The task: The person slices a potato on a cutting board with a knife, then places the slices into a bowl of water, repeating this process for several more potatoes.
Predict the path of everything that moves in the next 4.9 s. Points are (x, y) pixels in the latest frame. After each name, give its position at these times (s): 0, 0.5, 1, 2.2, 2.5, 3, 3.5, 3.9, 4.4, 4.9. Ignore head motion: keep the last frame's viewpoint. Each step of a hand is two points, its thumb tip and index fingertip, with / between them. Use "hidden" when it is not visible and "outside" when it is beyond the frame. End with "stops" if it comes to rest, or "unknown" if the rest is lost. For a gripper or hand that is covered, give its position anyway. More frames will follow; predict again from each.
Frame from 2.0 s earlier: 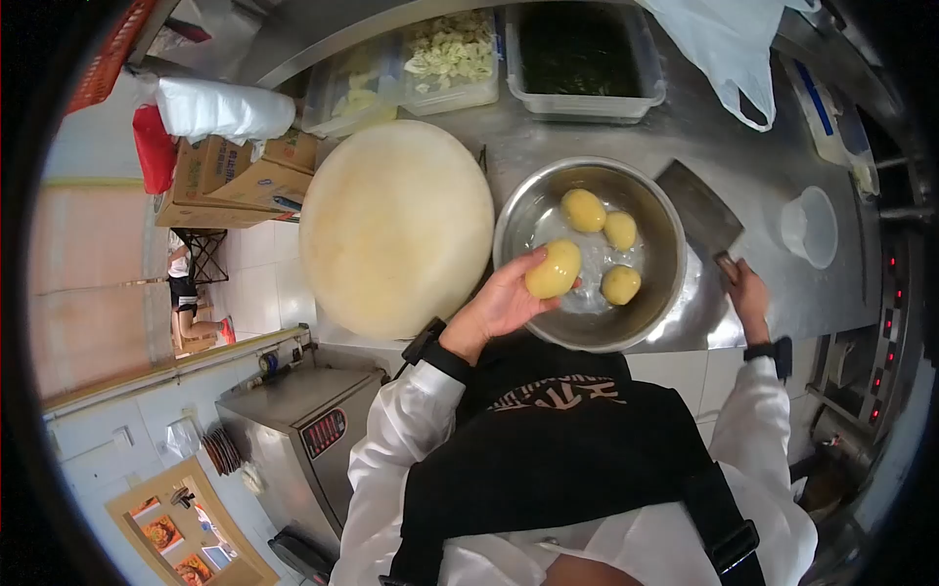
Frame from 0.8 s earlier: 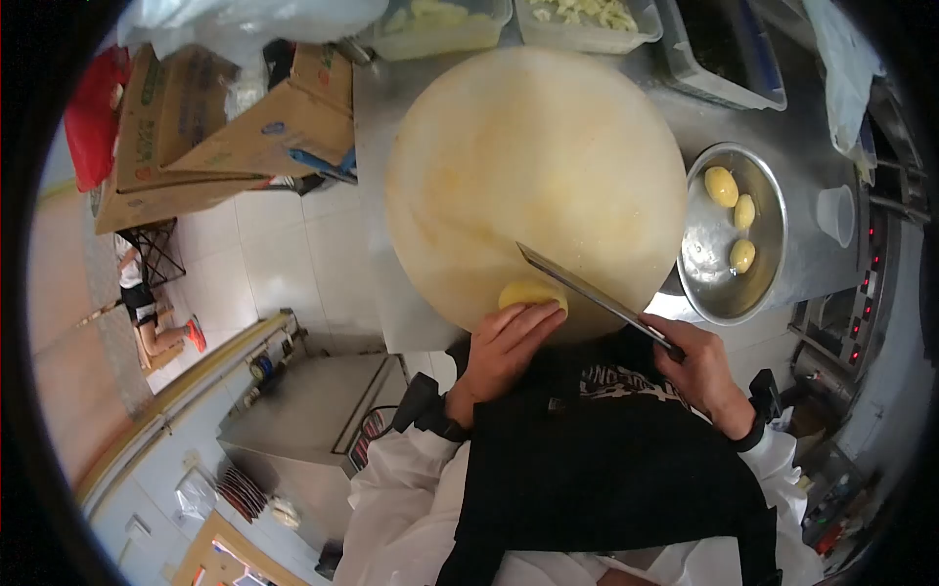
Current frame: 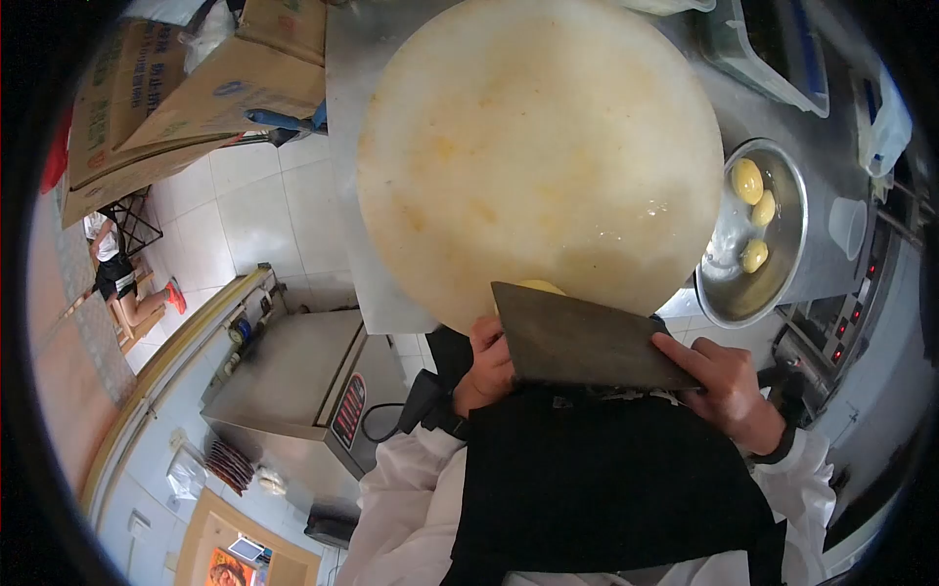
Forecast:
steel cleaver: (587, 341) (569, 308) (587, 341) (606, 362) (586, 337) (607, 360) (568, 324) (582, 344) (602, 366) (568, 326)
right hand: (682, 393)/(662, 333) (672, 373)/(642, 307) (689, 400)/(661, 331) (700, 406)/(679, 342) (688, 396)/(663, 328) (704, 410)/(681, 345) (672, 380)/(647, 315) (685, 402)/(660, 336) (701, 415)/(678, 351) (670, 382)/(645, 320)

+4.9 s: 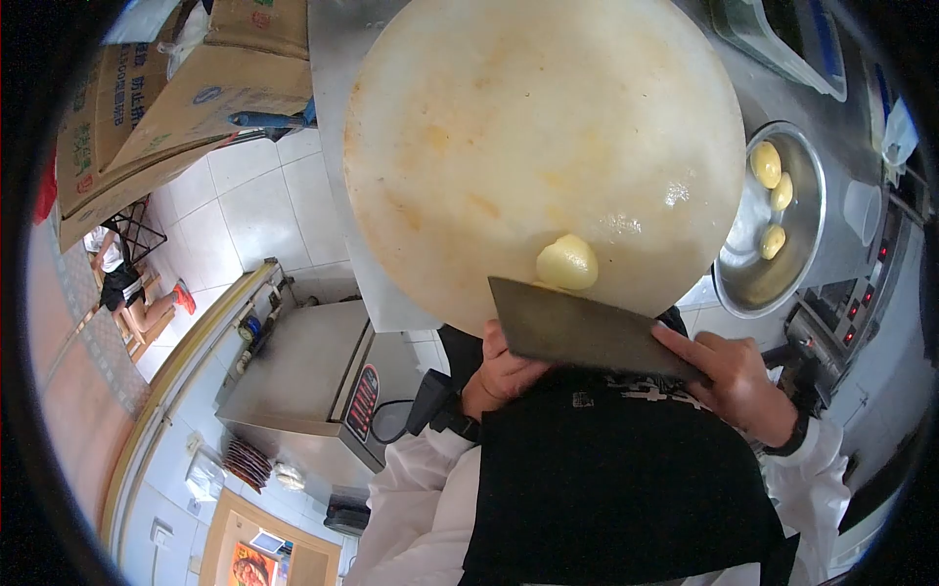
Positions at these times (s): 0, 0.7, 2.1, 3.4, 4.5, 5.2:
steel cleaver: (581, 328) (589, 349) (677, 281) (607, 292) (600, 303) (579, 284)
peeled potato: (550, 299) (552, 296) (590, 301) hidden (587, 275) (589, 280)
left hand: (546, 357)/(557, 348) (548, 358)/(555, 345) (602, 327)/(572, 271) (591, 329)/(604, 314) (584, 339)/(602, 319) (585, 338)/(602, 319)
right hand: (687, 386)/(662, 323) (695, 399)/(672, 336) (724, 368)/(723, 329) (692, 368)/(677, 312) (688, 380)/(673, 323) (669, 374)/(654, 314)

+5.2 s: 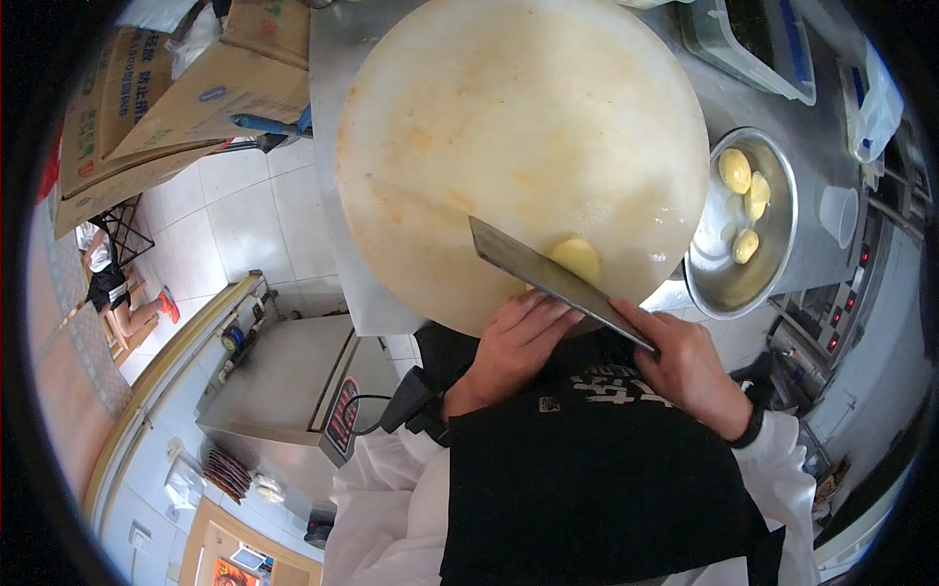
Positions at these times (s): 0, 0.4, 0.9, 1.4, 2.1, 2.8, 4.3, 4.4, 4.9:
steel cleaver: (552, 277) (557, 297) (557, 297) (559, 303) (554, 284) (559, 318) (601, 283) (596, 284) (581, 327)
peeled potato: (561, 274) (561, 277) (562, 278) (561, 281) (548, 288) (558, 287) (546, 285) (545, 280) (541, 270)
left hand: (559, 329)/(573, 309) (553, 338)/(569, 316) (554, 336)/(569, 316) (554, 338)/(566, 318) (558, 336)/(579, 312) (551, 346)/(561, 325) (550, 311)/(535, 271) (556, 319)/(555, 302) (523, 337)/(539, 317)
right hand: (643, 363)/(623, 302) (655, 381)/(632, 321) (654, 379)/(630, 320) (656, 385)/(632, 325) (639, 355)/(619, 303) (657, 390)/(637, 331) (676, 361)/(661, 315) (679, 364)/(663, 313) (682, 383)/(660, 314)

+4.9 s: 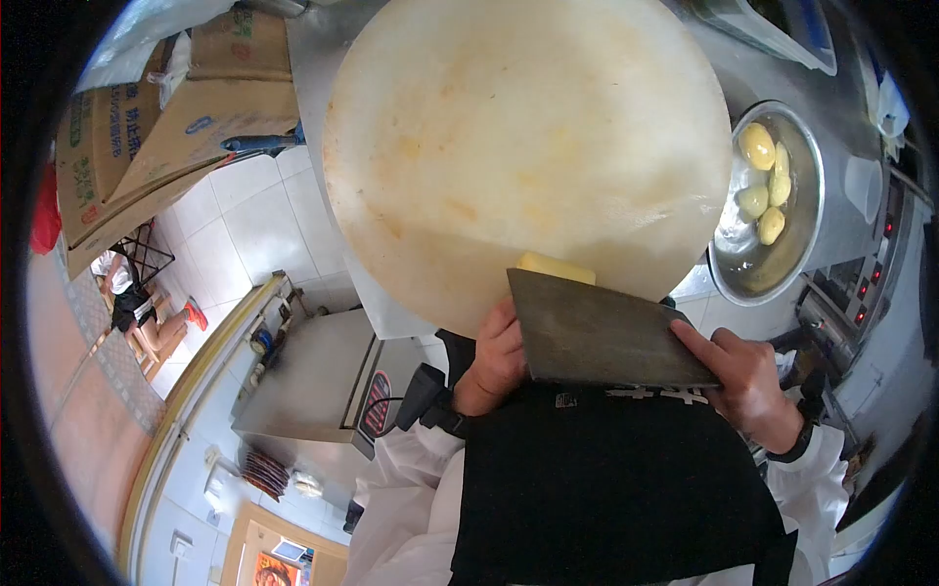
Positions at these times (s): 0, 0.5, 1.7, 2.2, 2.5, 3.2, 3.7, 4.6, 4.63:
steel cleaver: (599, 333) (598, 328) (583, 307) (579, 303) (585, 320) (561, 295) (549, 293) (545, 312) (542, 306)
right hand: (703, 388)/(681, 321) (703, 383)/(682, 316) (689, 373)/(662, 309) (683, 376)/(655, 313) (686, 389)/(661, 328) (660, 376)/(635, 320) (653, 376)/(625, 320) (652, 396)/(621, 339) (649, 391)/(618, 334)

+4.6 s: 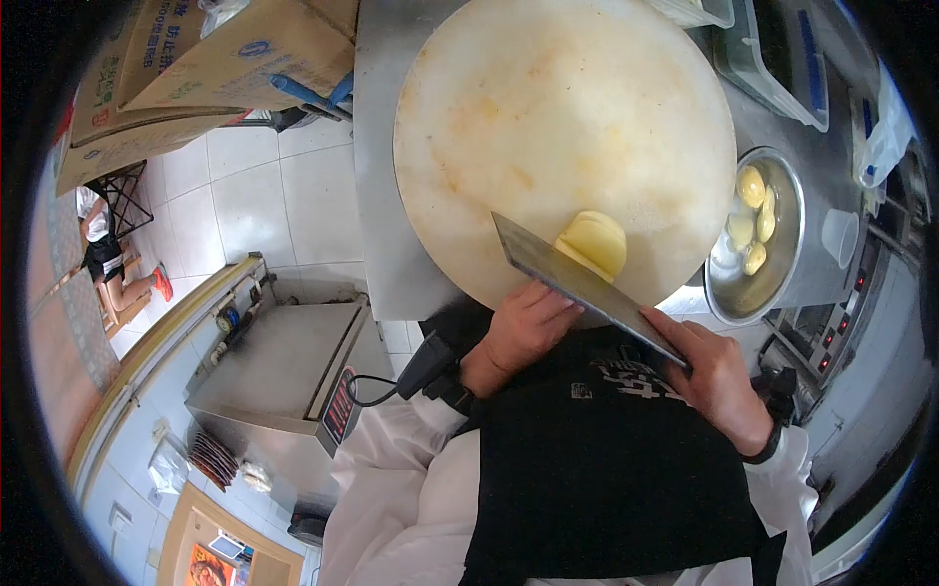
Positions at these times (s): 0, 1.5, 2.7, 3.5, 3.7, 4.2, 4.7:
steel cleaver: (578, 281) (571, 285) (559, 270) (568, 280) (569, 285) (567, 272) (571, 273)
right hand: (669, 366)/(649, 307) (674, 369)/(648, 317) (647, 348)/(627, 295) (648, 357)/(633, 304) (654, 369)/(637, 314) (646, 356)/(628, 302) (650, 365)/(634, 308)

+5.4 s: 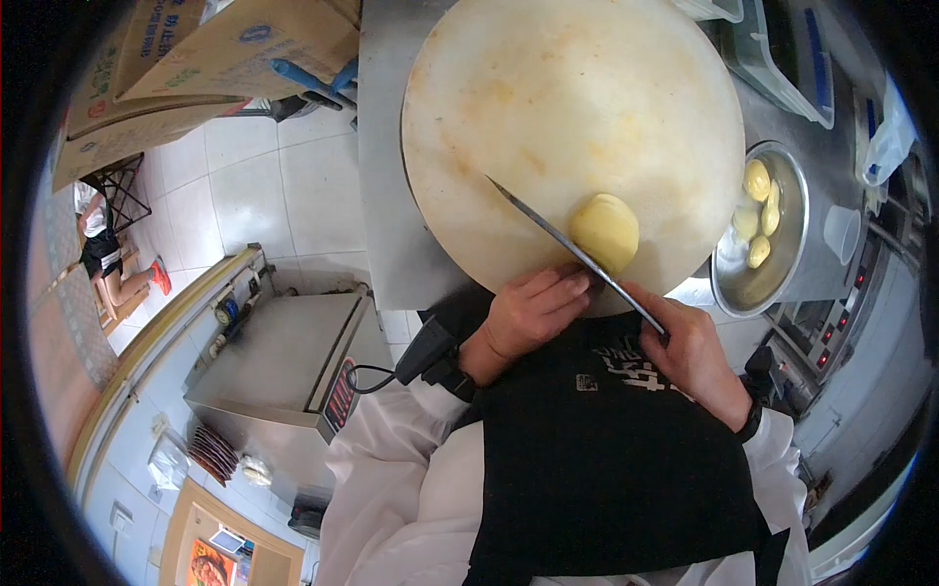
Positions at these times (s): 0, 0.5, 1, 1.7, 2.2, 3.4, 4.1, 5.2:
steel cleaver: (569, 248) (582, 268) (576, 257) (751, 231) (739, 239) (720, 233) (791, 304) (726, 203)
peeled potato: (603, 234) (604, 235) (606, 233) (658, 229) (658, 229) (659, 232) hidden (767, 263)
left hand: (572, 301)/(583, 291) (577, 300)/(584, 293) (574, 299)/(583, 292) (590, 317)/(648, 241) (674, 388)/(690, 286) (632, 248)/(638, 204) (749, 243)/(764, 219) (535, 275)/(585, 208)
right hand: (646, 337)/(630, 286) (661, 356)/(645, 297) (648, 341)/(633, 291) (732, 311)/(732, 323) (740, 298)/(743, 306) (721, 292)/(729, 298) (774, 353)/(774, 358) (718, 266)/(719, 271)

